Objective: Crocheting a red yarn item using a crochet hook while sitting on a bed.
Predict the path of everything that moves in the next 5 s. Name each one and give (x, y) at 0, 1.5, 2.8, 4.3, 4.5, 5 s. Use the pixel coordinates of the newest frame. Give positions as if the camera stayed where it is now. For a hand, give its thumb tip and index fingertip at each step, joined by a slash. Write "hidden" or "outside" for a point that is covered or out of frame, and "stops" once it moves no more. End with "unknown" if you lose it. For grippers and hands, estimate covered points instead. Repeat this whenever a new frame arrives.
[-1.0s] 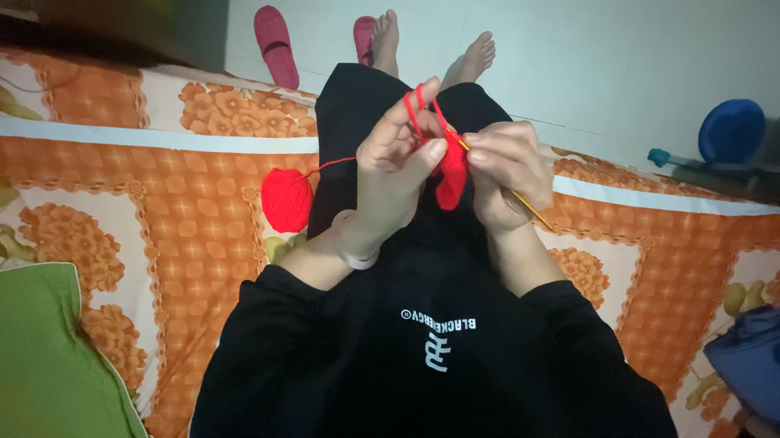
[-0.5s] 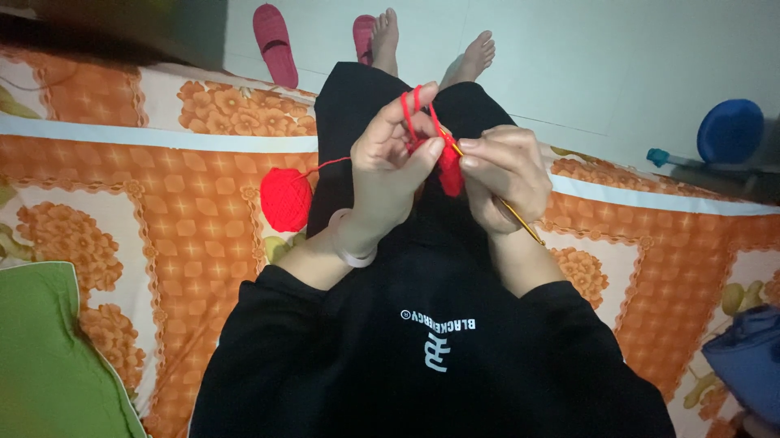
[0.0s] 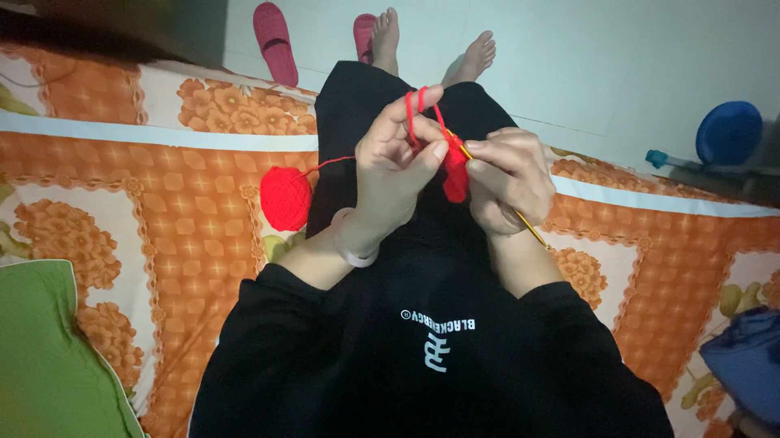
gold crochet hook: (497, 187) (534, 140) (520, 154) (521, 150) (524, 148) (529, 146)
red crocheted piece: (455, 170) (470, 144) (476, 163) (461, 160) (464, 165) (473, 165)
left hand: (445, 146)/(433, 90) (437, 157)/(444, 152) (469, 153)/(455, 90) (454, 142)/(450, 97) (456, 144)/(452, 96) (453, 153)/(454, 117)
right hand: (471, 167)/(462, 170) (518, 138)/(512, 125) (495, 149)/(494, 138) (485, 148)/(485, 145) (489, 147)/(489, 145) (498, 145)/(498, 144)

